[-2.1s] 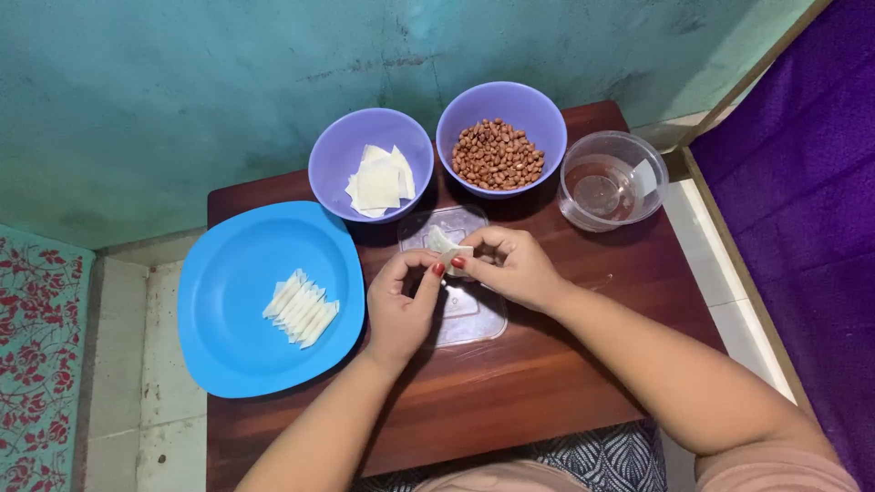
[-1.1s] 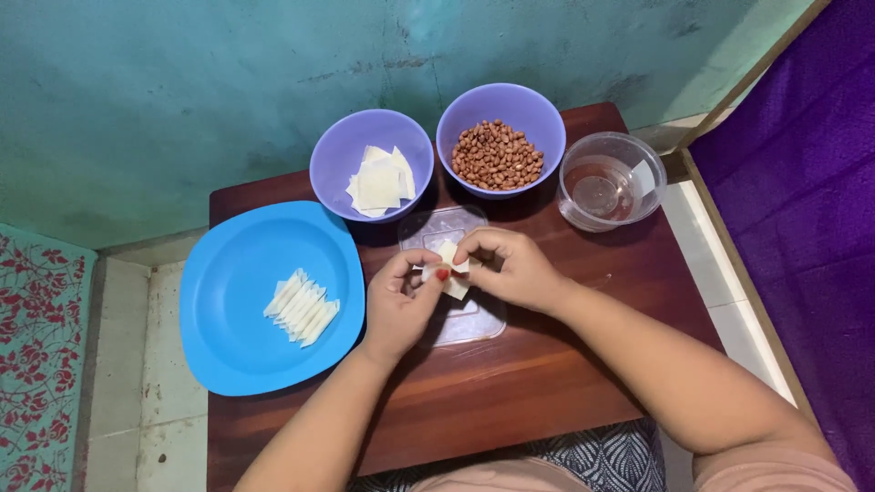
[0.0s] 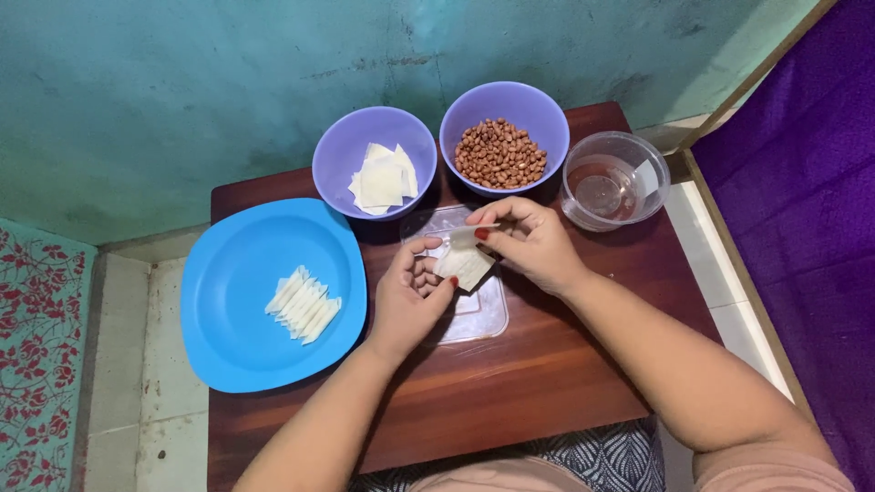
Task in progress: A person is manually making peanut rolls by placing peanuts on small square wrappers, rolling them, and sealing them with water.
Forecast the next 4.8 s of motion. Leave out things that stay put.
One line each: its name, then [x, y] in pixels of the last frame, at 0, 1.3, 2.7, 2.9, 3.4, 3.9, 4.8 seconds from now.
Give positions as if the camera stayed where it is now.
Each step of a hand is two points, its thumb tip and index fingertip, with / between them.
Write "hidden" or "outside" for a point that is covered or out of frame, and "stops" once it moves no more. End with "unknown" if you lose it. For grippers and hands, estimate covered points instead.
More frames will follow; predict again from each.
thin square wrapper: [472, 232] [467, 264] [453, 268] [443, 268] [450, 263] [451, 273] [451, 278]
small stack of square wrappers: [465, 267] [456, 258] [445, 239] stops
left hand: [453, 283]/[436, 244] [469, 309]/[451, 299] [441, 267]/[444, 263] [432, 261]/[436, 260] [449, 273]/[448, 265] [450, 275]/[453, 269] [435, 263]/[437, 259]
right hand: [476, 235]/[483, 227] [483, 249]/[477, 248] [463, 248]/[459, 255] [454, 265]/[451, 264] [459, 259]/[462, 255] [458, 269]/[458, 262] [457, 274]/[455, 267]

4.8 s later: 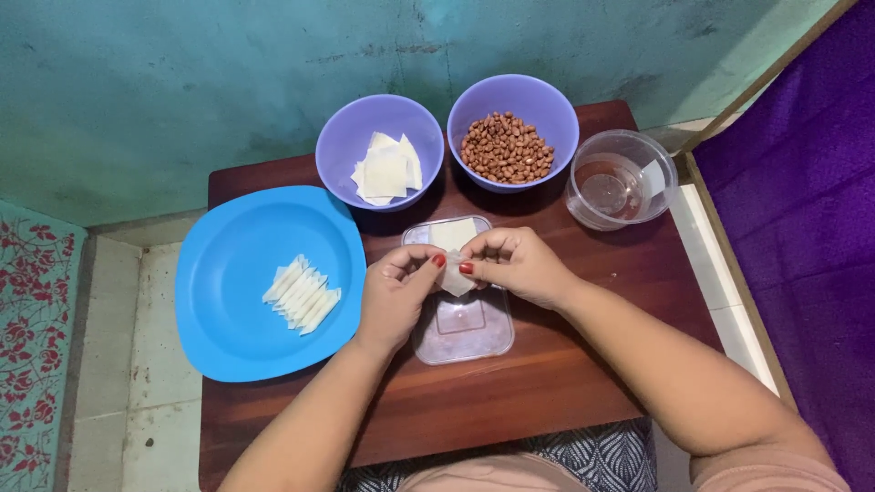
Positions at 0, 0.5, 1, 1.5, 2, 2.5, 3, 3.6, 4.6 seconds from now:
thin square wrapper: [455, 273] [456, 262] [466, 271] [464, 261] [460, 271] [453, 280] [448, 288] [450, 294] [452, 286]
left hand: [440, 258]/[442, 253] [454, 272]/[432, 245] [464, 283]/[446, 242] [458, 272]/[454, 265] [452, 272]/[451, 266] [456, 275]/[452, 263] [450, 283]/[455, 266] [447, 286]/[456, 278] [447, 279]/[460, 270]
right hand: [463, 269]/[460, 262] [470, 253]/[469, 248] [461, 271]/[465, 262] [463, 281]/[465, 257] [456, 279]/[458, 267] [463, 271]/[462, 264] [464, 268]/[456, 256] [466, 270]/[460, 268] [460, 292]/[454, 251]

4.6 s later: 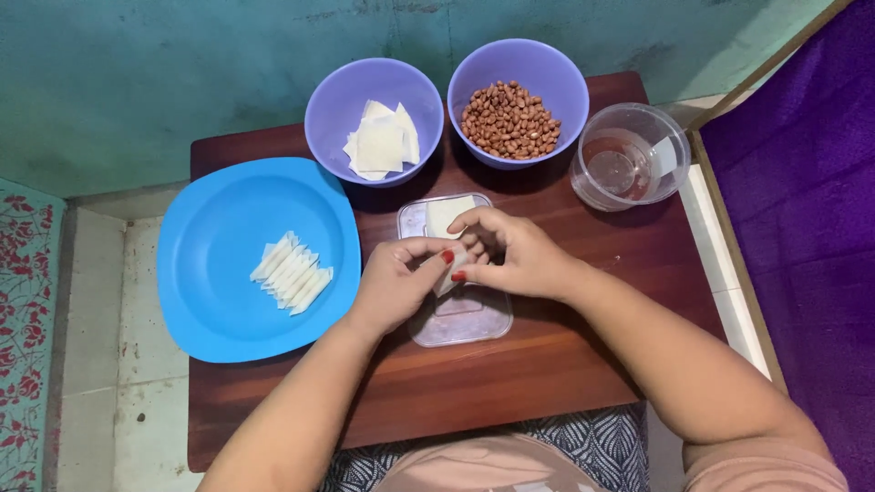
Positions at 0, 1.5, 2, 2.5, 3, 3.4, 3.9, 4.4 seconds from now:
thin square wrapper: [453, 268] [456, 285] [465, 260] [455, 281] stops
left hand: [448, 260]/[461, 251] [438, 301]/[440, 282] [443, 270]/[450, 267] [431, 282]/[435, 271] [430, 290]/[431, 275] [436, 287]/[436, 271] [439, 280]/[436, 271] [444, 280]/[437, 274]
right hand: [461, 273]/[455, 231] [485, 276]/[474, 271] [475, 243]/[469, 243] [474, 283]/[470, 275] [473, 282]/[468, 268] [475, 271]/[472, 262] [572, 130]/[567, 117] [502, 160]/[500, 101]

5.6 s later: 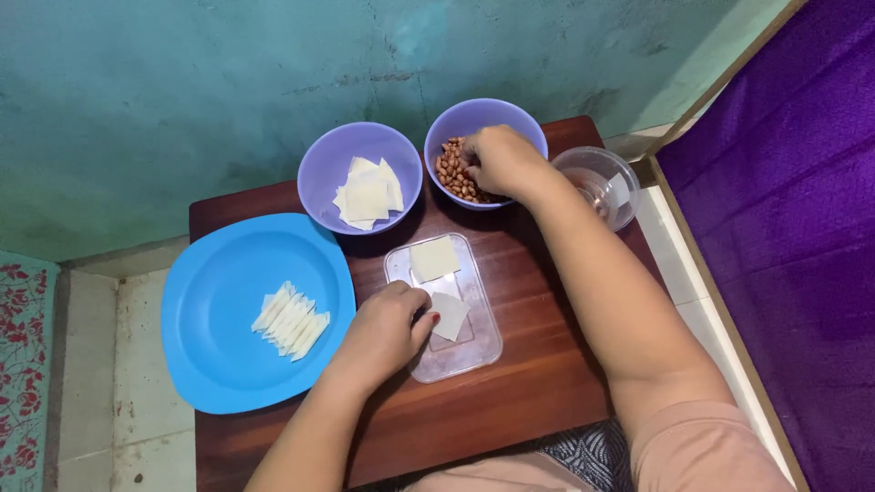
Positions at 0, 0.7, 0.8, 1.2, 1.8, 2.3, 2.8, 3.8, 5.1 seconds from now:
left hand: [432, 317]/[428, 310] [420, 307]/[421, 300] [425, 319]/[426, 314] [447, 342]/[440, 329] [447, 330]/[443, 318] [443, 322]/[439, 319] [442, 321]/[439, 319] [444, 326]/[443, 319] [441, 317]/[441, 309]
right hand: [475, 171]/[471, 170] [461, 319]/[455, 318] [458, 319]/[454, 316] [454, 323]/[452, 320] [463, 318]/[453, 321] [459, 318]/[451, 318] [456, 320]/[453, 318] [468, 310]/[449, 305] [459, 318]/[454, 311]

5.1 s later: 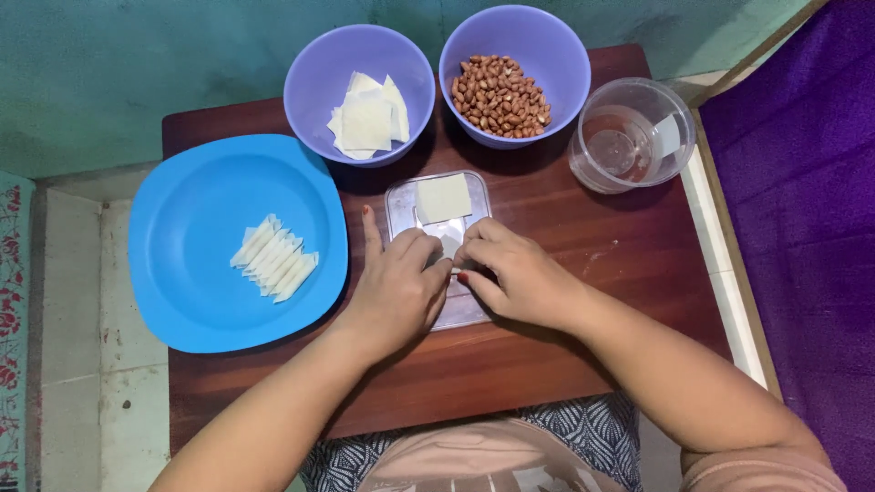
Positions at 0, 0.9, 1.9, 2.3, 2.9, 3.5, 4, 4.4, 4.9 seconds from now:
right hand: [467, 274]/[463, 266] [484, 263]/[453, 254] [467, 276]/[466, 273] [468, 276]/[465, 273] [486, 263]/[458, 257] [467, 277]/[470, 271] stops

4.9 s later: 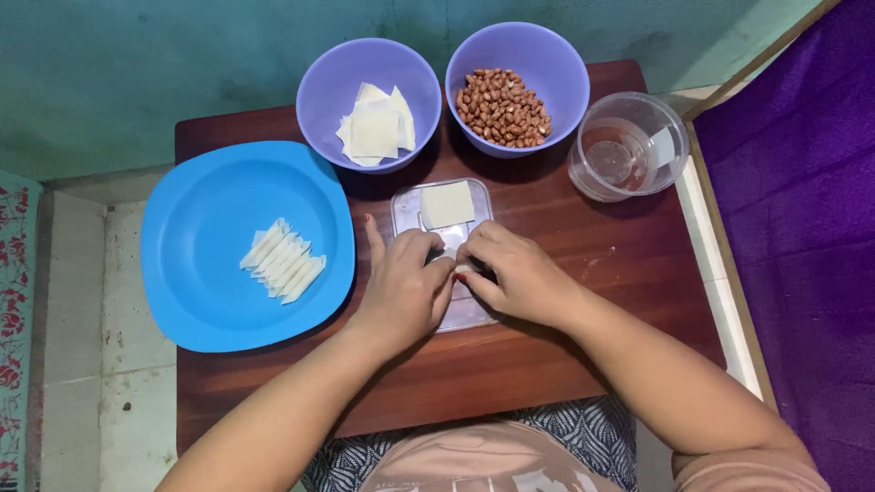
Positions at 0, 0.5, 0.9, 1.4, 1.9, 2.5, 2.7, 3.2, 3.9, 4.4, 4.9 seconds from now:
left hand: [452, 271]/[450, 267] [453, 288]/[450, 285] [454, 291]/[451, 283] [449, 296]/[450, 289] [451, 295]/[449, 290] [455, 285]/[454, 284] [453, 286]/[454, 281] [448, 280]/[453, 277] [458, 282]/[452, 275] [456, 278]/[454, 279] [452, 275]/[454, 267]
right hand: [467, 276]/[465, 260] [483, 271]/[458, 261] [485, 269]/[458, 259] [484, 269]/[458, 260] [482, 269]/[457, 260] [484, 270]/[459, 261] [482, 270]/[461, 262] [474, 291]/[469, 279] [471, 285]/[468, 282] [486, 274]/[468, 274] [481, 277]/[465, 269]

